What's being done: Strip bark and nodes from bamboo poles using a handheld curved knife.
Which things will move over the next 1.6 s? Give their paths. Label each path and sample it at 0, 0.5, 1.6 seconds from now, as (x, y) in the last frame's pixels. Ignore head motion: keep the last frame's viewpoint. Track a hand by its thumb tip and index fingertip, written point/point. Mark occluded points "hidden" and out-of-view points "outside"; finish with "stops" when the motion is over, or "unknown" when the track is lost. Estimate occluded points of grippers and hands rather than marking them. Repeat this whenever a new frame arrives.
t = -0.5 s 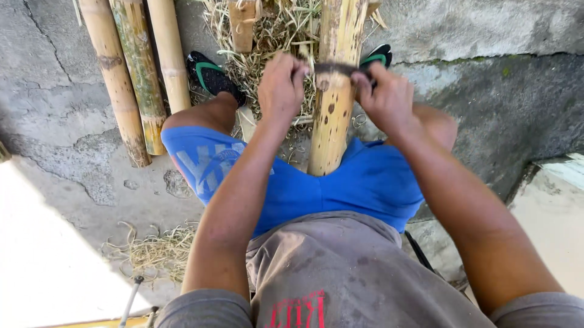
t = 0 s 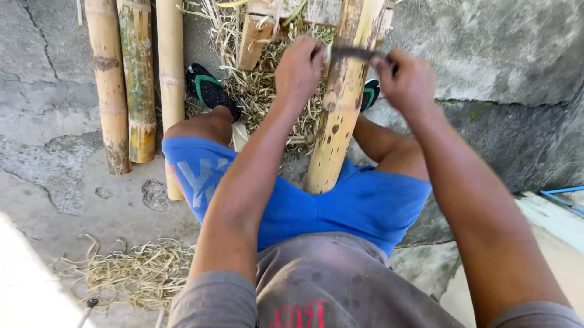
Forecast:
dark curved knife: (354, 53) hidden outside
left hand: (322, 49)/(319, 51) outside outside

